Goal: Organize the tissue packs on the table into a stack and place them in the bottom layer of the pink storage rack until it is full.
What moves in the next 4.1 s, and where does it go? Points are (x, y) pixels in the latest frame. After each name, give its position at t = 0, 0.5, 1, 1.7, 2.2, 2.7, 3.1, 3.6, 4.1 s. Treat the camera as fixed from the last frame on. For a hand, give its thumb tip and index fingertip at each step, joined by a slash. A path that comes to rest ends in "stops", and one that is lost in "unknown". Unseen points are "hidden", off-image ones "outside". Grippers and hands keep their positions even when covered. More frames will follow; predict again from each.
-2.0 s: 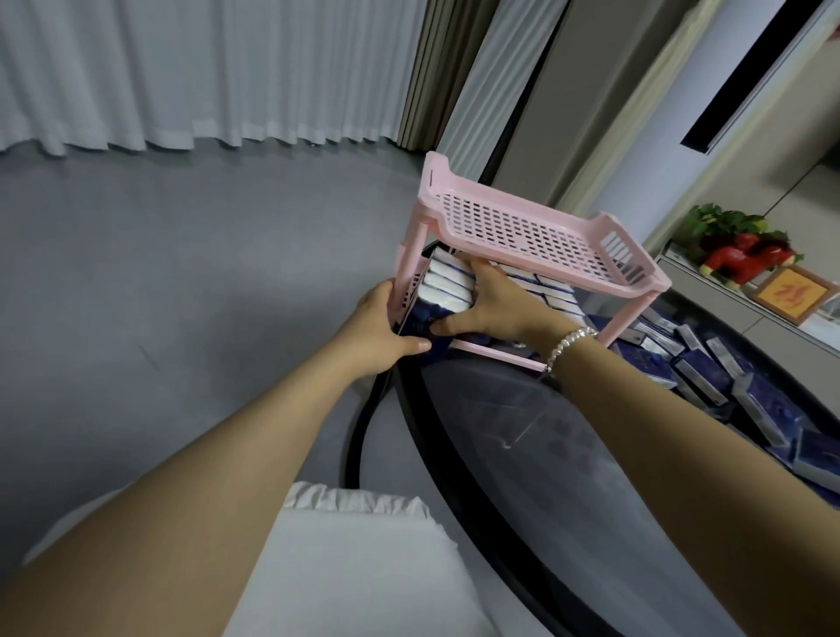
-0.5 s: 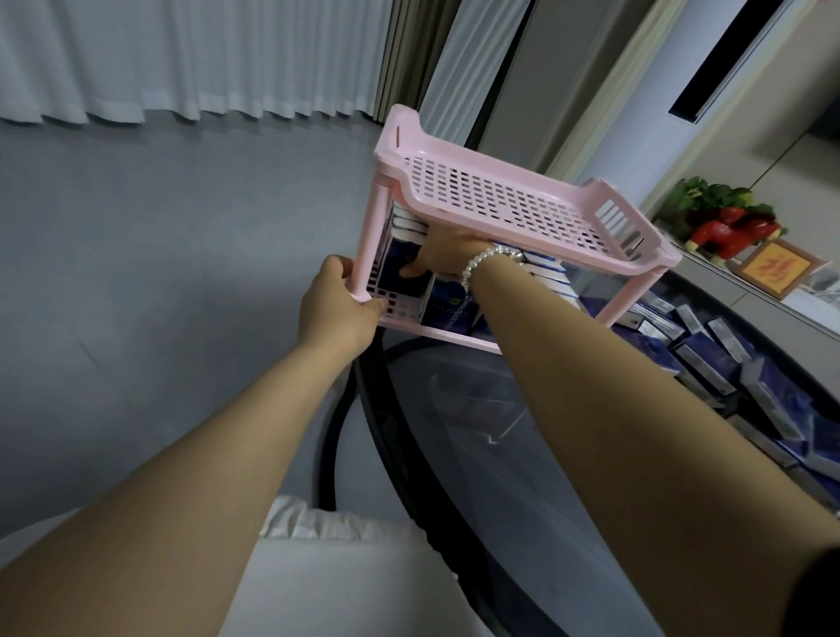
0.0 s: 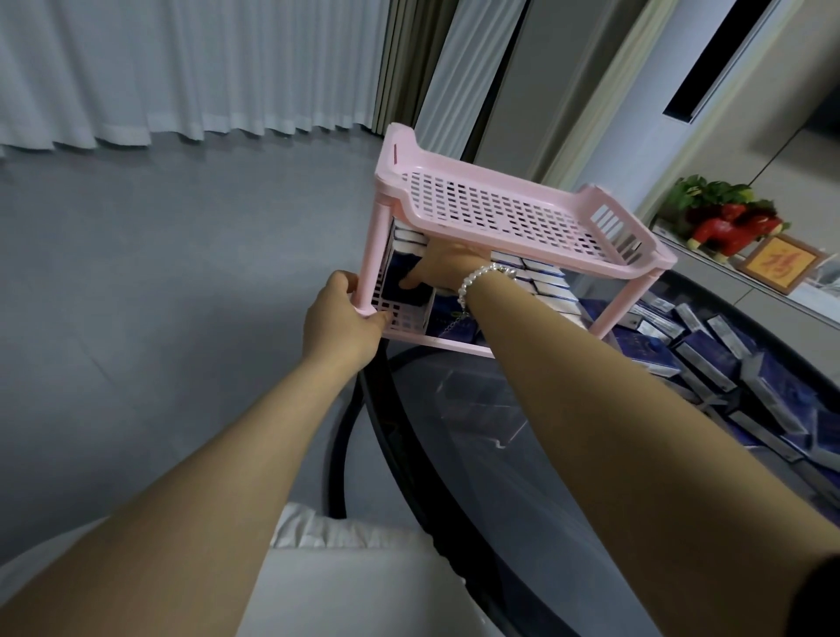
blue tissue pack: hidden hidden outside outside outside outside (828, 475) (790, 465) (745, 499)
blue tissue pack: hidden hidden outside outside outside outside (828, 460) (778, 491) (752, 497)
left hand: (387, 306)/(364, 282) (397, 306)/(366, 289) (503, 356)/(474, 312) (806, 502)/(776, 476) (832, 527)/(799, 492) (768, 473)/(730, 452) (745, 450)/(703, 433) (707, 443)/(674, 412) (657, 453)/(647, 428)
right hand: (403, 276)/(428, 243) (408, 276)/(433, 226) (534, 332)/(530, 308) outside (839, 563)/outside outside (817, 457)/(829, 439) (757, 488)/(811, 466) (743, 498)/(774, 495)

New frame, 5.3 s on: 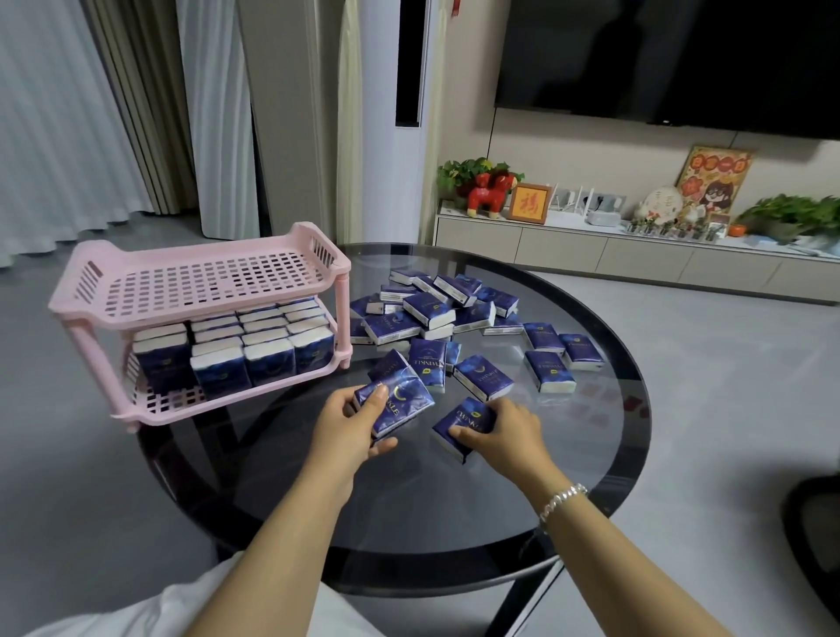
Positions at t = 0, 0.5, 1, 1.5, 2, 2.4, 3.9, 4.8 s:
blue tissue pack: (399, 414) (373, 403) (286, 399) (245, 405) (250, 404) (188, 388) (153, 361) (168, 350)
blue tissue pack: (394, 397) (367, 388) (279, 390) (247, 415) (252, 418) (193, 400) (154, 374) (168, 361)
blue tissue pack: (465, 426) (444, 389) (305, 374) (268, 429) (271, 437) (219, 413) (165, 389) (176, 383)
left hand: (382, 384)/(378, 393) (358, 379)/(356, 362) (285, 378)/(278, 359) (263, 452)/(240, 385) (269, 454)/(229, 395) (218, 437)/(162, 399) (161, 396)/(121, 391) (168, 396)/(113, 383)
right hand: (446, 427)/(476, 416) (446, 372)/(460, 366) (297, 363)/(301, 348) (240, 435)/(218, 375) (242, 441)/(224, 371) (196, 420)/(174, 364) (154, 377)/(128, 341) (194, 379)/(187, 339)

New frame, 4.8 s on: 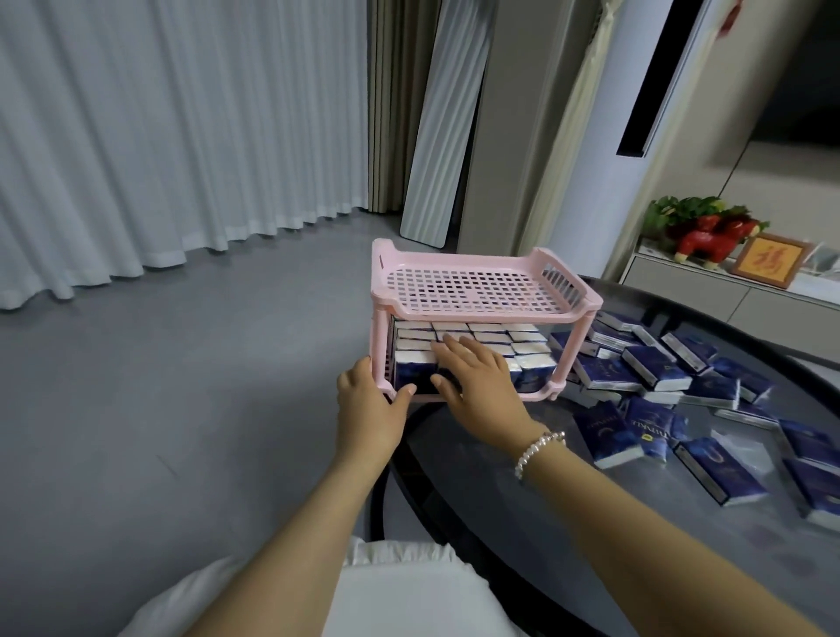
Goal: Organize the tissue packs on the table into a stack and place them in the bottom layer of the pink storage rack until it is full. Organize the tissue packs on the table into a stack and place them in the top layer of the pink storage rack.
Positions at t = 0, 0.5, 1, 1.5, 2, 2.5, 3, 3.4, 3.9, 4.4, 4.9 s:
blue tissue pack: (608, 433) (608, 433) (610, 426) (597, 412) (579, 400) (623, 417) (613, 425) (607, 420) (601, 386) (612, 403) (608, 411)
blue tissue pack: (648, 426) (648, 426) (648, 426) (648, 426) (643, 416) (647, 431) (615, 410) (610, 409) (615, 392) (623, 414) (605, 428)
blue tissue pack: (719, 470) (719, 470) (719, 470) (719, 470) (719, 470) (719, 470) (712, 457) (683, 434) (636, 416) (633, 429) (612, 453)
left hand: (413, 382)/(375, 356) (530, 430)/(501, 398) (608, 422)/(590, 389) (607, 404)/(581, 394) (584, 386)/(572, 389) (637, 403)/(618, 402) (615, 390)/(588, 393) (608, 392)/(586, 374) (615, 381)/(611, 377) (658, 419)/(629, 385) (605, 462)/(583, 390)
right hand: (434, 373)/(433, 336) (580, 445)/(572, 428) (629, 439)/(632, 431) (653, 423)/(681, 408) (660, 418)/(668, 408) (655, 414)/(662, 395) (702, 457)/(739, 464) (698, 425)/(690, 412) (644, 414)/(625, 423) (647, 417)/(639, 397) (612, 469)/(622, 416)

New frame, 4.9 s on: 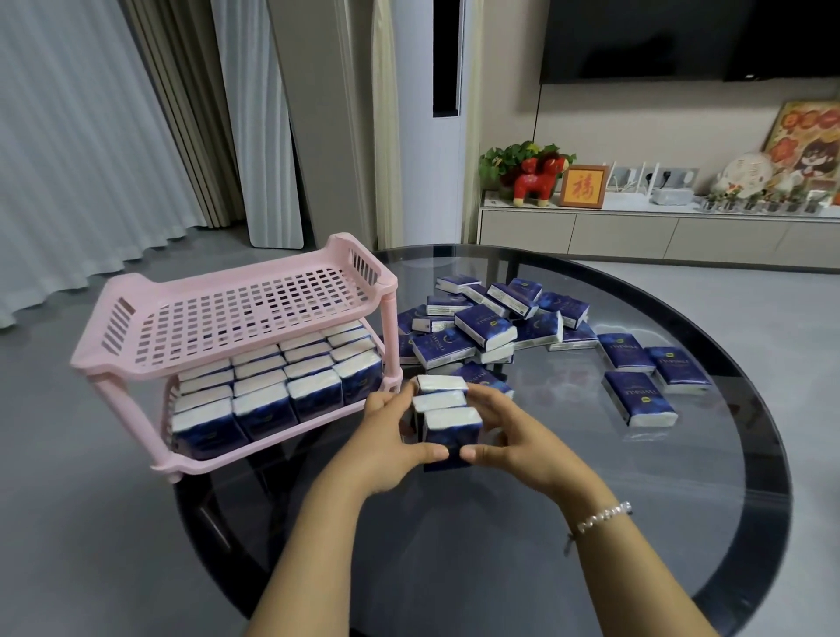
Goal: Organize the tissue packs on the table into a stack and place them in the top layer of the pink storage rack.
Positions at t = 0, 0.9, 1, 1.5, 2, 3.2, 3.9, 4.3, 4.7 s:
blue tissue pack: (441, 393) (377, 301) (359, 267) (314, 228) stops
blue tissue pack: (442, 411) (384, 315) (366, 281) (320, 237) (322, 245) stops
blue tissue pack: (453, 436) (394, 334) (375, 296) (324, 244) (328, 255) stops
blue tissue pack: (487, 381) (487, 381) (487, 381) (487, 381) (487, 381) (487, 381) (479, 391) (444, 380) (452, 386)
left hand: (447, 449)/(417, 376) (394, 350)/(374, 276) (377, 313)/(349, 246) (322, 256)/(317, 224) (326, 264)/(304, 220) (386, 262)/(390, 238) (468, 384)/(457, 374) (441, 374)/(434, 373) (436, 375)/(444, 376)
right hand: (457, 453)/(455, 392) (415, 347)/(385, 283) (397, 307)/(362, 246) (335, 241)/(328, 208) (337, 258)/(333, 234) (426, 262)/(417, 251) (495, 400)/(498, 379) (482, 334)/(515, 312) (491, 335)/(516, 314)

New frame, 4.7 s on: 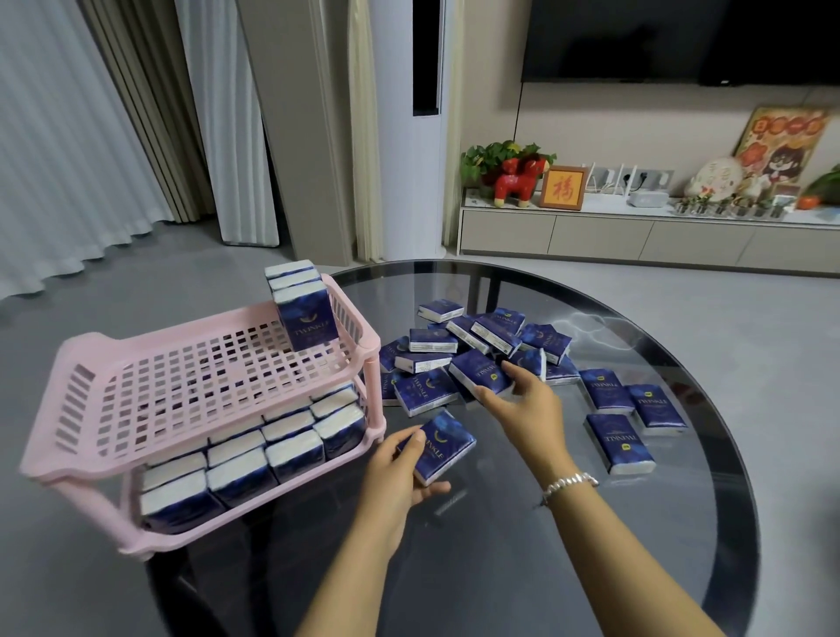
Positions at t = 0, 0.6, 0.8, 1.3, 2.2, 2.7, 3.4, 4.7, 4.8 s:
blue tissue pack: (437, 445) (433, 457) (429, 453) (427, 452) (414, 468) (407, 463) (422, 485) (392, 476) (400, 474)
blue tissue pack: (479, 374) (428, 440) (421, 437) (420, 438) (410, 462) (401, 458) (421, 482) (396, 509) (404, 512)
blue tissue pack: hidden (469, 379) (469, 379) (480, 384) (405, 456) (396, 451) (419, 480) (401, 550) (407, 553)
blue tissue pack: (425, 391) (425, 391) (425, 391) (425, 391) (425, 391) (429, 395) (421, 463) (408, 577) (410, 583)
left hand: (421, 430)/(428, 430) (426, 427)/(427, 426) (418, 427)/(413, 429) (411, 422)/(404, 414) (404, 445)/(384, 441) (395, 440)/(376, 437) (422, 466)/(404, 444) (431, 606)/(348, 466) (421, 610)/(351, 462)
right hand: (475, 384)/(500, 358) (447, 434)/(437, 407) (479, 393)/(483, 380) (478, 394)/(494, 390) (446, 405)/(450, 401) (426, 395)/(447, 395) (440, 440)/(437, 420) (433, 585)/(404, 478) (439, 594)/(419, 465)

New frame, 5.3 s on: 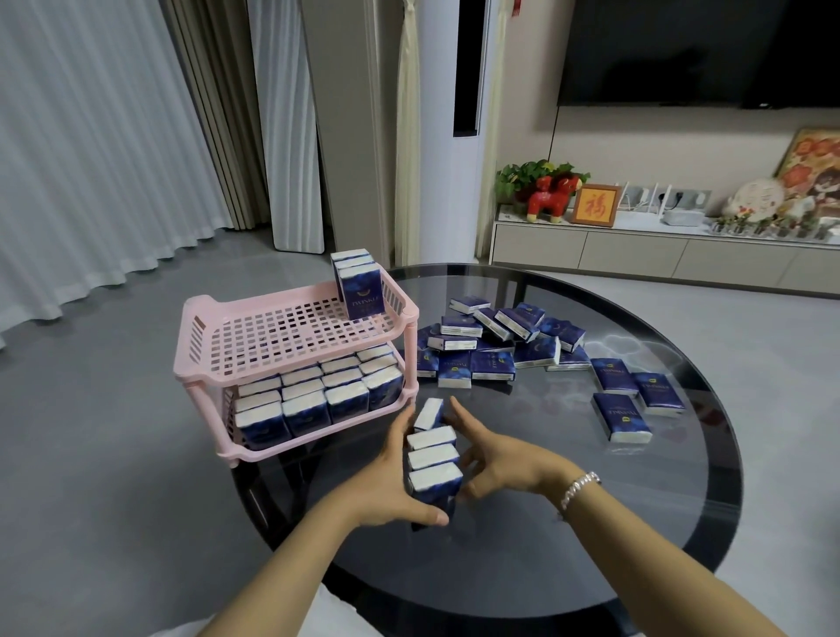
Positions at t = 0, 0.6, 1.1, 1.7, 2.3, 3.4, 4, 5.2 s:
blue tissue pack: (429, 416) (419, 429) (417, 394) (356, 266) (359, 276) (356, 275) (360, 282) (360, 282)
blue tissue pack: (432, 443) (420, 445) (419, 406) (362, 273) (362, 285) (360, 282) (364, 289) (364, 289)
blue tissue pack: (433, 462) (424, 462) (424, 421) (369, 282) (367, 295) stops
blue tissue pack: (436, 493) (427, 489) (427, 449) (377, 300) (373, 312) stops
blue tissue pack: (622, 416) (622, 416) (622, 416) (622, 416) (622, 416) (622, 416) (622, 416) (540, 387)
left hand: (447, 519)/(415, 402) (437, 517)/(419, 418) (429, 467)/(414, 396) (380, 304)/(367, 277) (380, 318)/(360, 274) (355, 273)/(340, 248) (501, 360)/(509, 358) (552, 385)/(531, 387)
right hand: (463, 495)/(451, 397) (445, 499)/(425, 423) (444, 455)/(419, 392) (394, 296)/(366, 267) (386, 310)/(365, 285) (385, 281)/(376, 254) (544, 368)/(533, 361) (616, 367)/(624, 356)

